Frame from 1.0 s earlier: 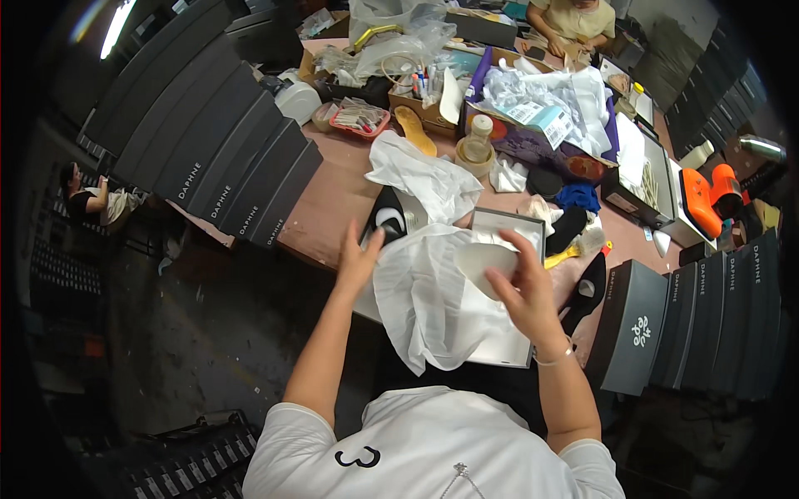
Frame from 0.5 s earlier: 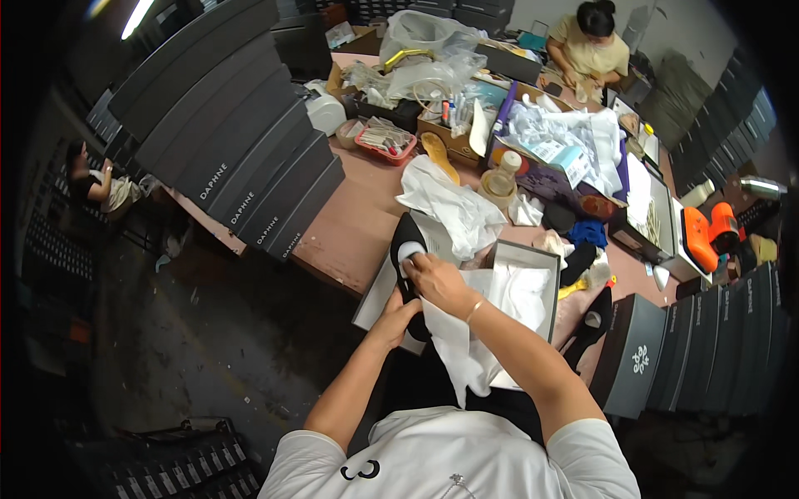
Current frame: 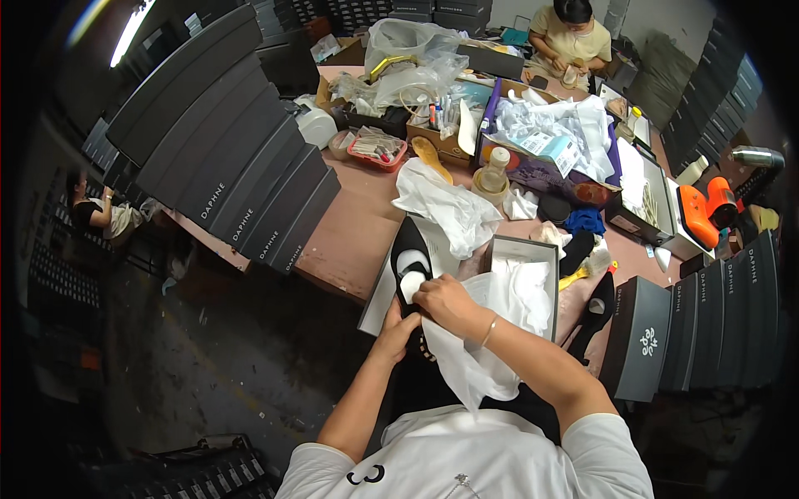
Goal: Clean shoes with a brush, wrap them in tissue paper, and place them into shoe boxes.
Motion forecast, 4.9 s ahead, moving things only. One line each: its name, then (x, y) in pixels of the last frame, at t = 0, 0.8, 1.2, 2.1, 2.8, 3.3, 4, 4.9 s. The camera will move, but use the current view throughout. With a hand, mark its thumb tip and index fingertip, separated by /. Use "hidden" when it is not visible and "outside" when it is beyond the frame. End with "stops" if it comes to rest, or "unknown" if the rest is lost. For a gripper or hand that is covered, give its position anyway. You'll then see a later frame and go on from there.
black high-heeled shoe: (413, 282) (415, 284) (411, 268) (513, 318) (508, 319) (525, 312) stops
white shoe toe insert: (412, 284) (416, 258) (405, 235) (517, 290) (507, 290) (526, 292) stops
white tissue paper sheet: (478, 343) (478, 343) (486, 322) (553, 292) (535, 277) (514, 307) (515, 303) (522, 288)
light blue barcode label sheet: (549, 150) (549, 150) (549, 150) (549, 150) (549, 150) (547, 147) (533, 211) (533, 211)
crumpled white paper wad: hidden hidden hidden hidden hidden hidden (592, 138) (565, 275)
left hand: (419, 314)/(414, 286) (422, 311)/(421, 288) (404, 281)/(410, 264) (512, 326)/(494, 283) (512, 309)/(506, 301) (509, 333)/(505, 300) (500, 326)/(510, 310) (516, 341)/(501, 317)
right hand: (422, 306)/(420, 304) (445, 267)/(451, 263) (491, 334)/(480, 320) (523, 303)/(541, 269) (540, 311)/(536, 307) (556, 172)/(554, 147) (584, 139)/(582, 133) (568, 278)/(571, 261)

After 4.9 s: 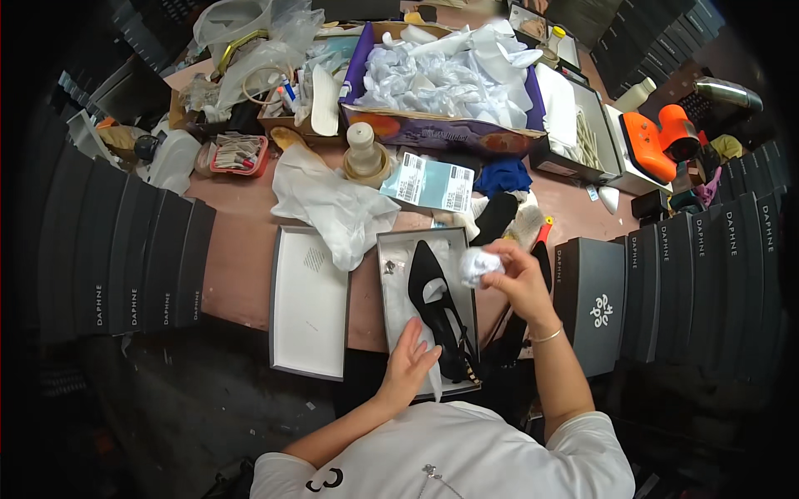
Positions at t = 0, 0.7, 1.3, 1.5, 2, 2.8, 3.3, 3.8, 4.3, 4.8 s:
black high-heeled shoe: (524, 306) (524, 306) (524, 306) (524, 306) (524, 306) (526, 298) (525, 305) (522, 315) (384, 291) (364, 290)
white tissue paper sheet: (412, 318) (410, 332) (410, 332) (421, 338) (415, 335) (405, 332) stops
crumpled white paper wad: (479, 267) (430, 287) hidden hidden hidden hidden hidden hidden hidden hidden
crumpled white paper wad: hidden hidden hidden (507, 109) (527, 113) (532, 290) (530, 282) (539, 289) (387, 247) (352, 244)
left hand: (435, 349)/(416, 319) (436, 336)/(430, 299) (429, 340)/(405, 308) (410, 335)/(407, 312) (405, 330)/(404, 310) (533, 329)/(524, 318) (515, 327)/(514, 315) (508, 362)/(498, 325) (376, 326)/(399, 314) (352, 310)/(379, 298)
right hand: (484, 272)/(486, 246) (442, 297)/(444, 284) (426, 271)/(427, 217) (498, 115)/(492, 106) (527, 124)/(527, 112) (533, 299)/(541, 291) (526, 293)/(528, 279) (528, 289)/(562, 243) (513, 281)/(514, 251) (491, 246)/(533, 214)

